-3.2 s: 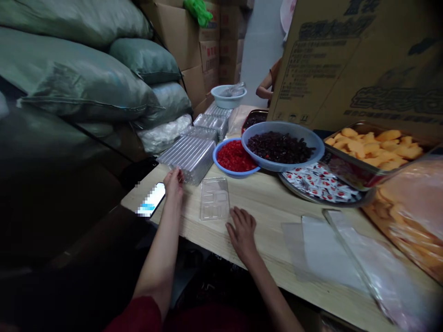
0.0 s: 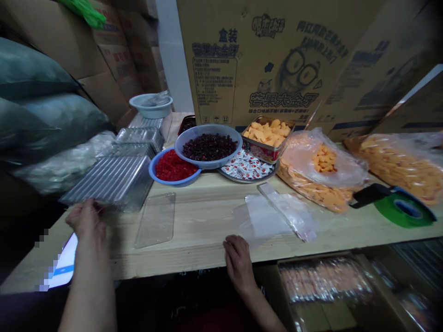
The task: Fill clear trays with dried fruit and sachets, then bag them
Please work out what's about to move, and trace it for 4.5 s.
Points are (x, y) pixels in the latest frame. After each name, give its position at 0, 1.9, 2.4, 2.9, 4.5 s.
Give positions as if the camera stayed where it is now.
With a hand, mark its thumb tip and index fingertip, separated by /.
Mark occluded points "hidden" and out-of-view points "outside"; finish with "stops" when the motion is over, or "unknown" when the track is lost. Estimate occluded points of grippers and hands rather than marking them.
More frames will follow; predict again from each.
clear compartment tray: hidden (175, 198) (225, 208) (216, 227) (212, 226)
right hand: (232, 251)/(222, 243) (183, 207)/(181, 209) (251, 231)/(246, 223) (228, 257)/(227, 236) (244, 235)/(239, 227)

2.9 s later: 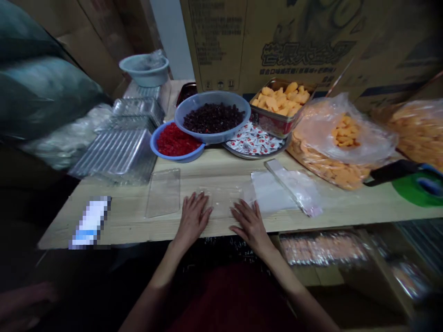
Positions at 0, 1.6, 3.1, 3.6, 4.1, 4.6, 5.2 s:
clear compartment tray: (221, 202) (217, 201) (217, 201) (217, 201) (218, 211) (213, 204) (213, 204)
dark raisin: hidden hidden hidden hidden hidden (224, 108) (231, 203)
left hand: (212, 214)/(212, 199) (198, 129)/(197, 126) (186, 143)/(182, 136) (174, 135)/(175, 134) (226, 126)/(227, 123) (225, 112)/(226, 111) (217, 186)/(220, 183)
right hand: (233, 229)/(232, 211) (249, 210)/(245, 203) (239, 224)/(231, 216) (241, 221)/(234, 213) (231, 228)/(230, 216) (231, 221)/(225, 215) (234, 222)/(226, 215)

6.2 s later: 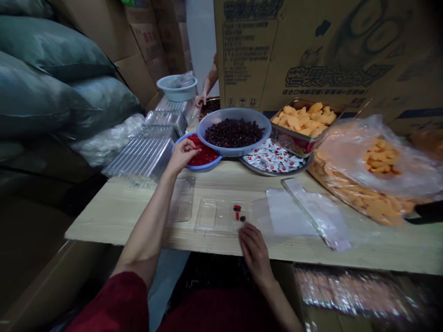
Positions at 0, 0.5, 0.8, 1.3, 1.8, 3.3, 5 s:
bent red dried fruit strip: (197, 150) (222, 197) (238, 227) (242, 225) stops
white and red sachet: hidden hidden hidden hidden hidden (244, 210) (225, 224)
left hand: (201, 151)/(195, 148) (241, 230)/(242, 232) (242, 228)/(242, 231) (230, 215)/(235, 212) (220, 212)/(224, 209) (218, 200)/(219, 201) (213, 212)/(215, 210)
right hand: (243, 240)/(237, 232) (251, 236)/(246, 226) (246, 238)/(240, 231) (269, 158)/(268, 155) (275, 168)/(272, 163) (241, 209)/(237, 207) (307, 168)/(304, 159)

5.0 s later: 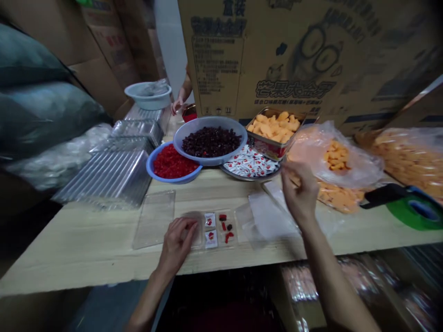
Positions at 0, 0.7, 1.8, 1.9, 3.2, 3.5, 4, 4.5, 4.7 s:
orange dried mango piece: hidden (283, 118) (192, 227) stops
left hand: (196, 228)/(198, 225) (182, 229)/(183, 227) (188, 229)/(193, 222) (187, 228)/(193, 222) (174, 180)/(167, 173) (174, 173)/(166, 166) (176, 168)/(167, 162) (174, 164)/(162, 158) (170, 163)/(158, 156)
right hand: (281, 175)/(278, 167) (281, 115)/(283, 111) (202, 239)/(191, 241) (201, 240)/(191, 243) (238, 233)/(232, 231) (242, 236)/(236, 234) (247, 243)/(241, 239) (250, 248)/(243, 245) (249, 247)/(243, 244)

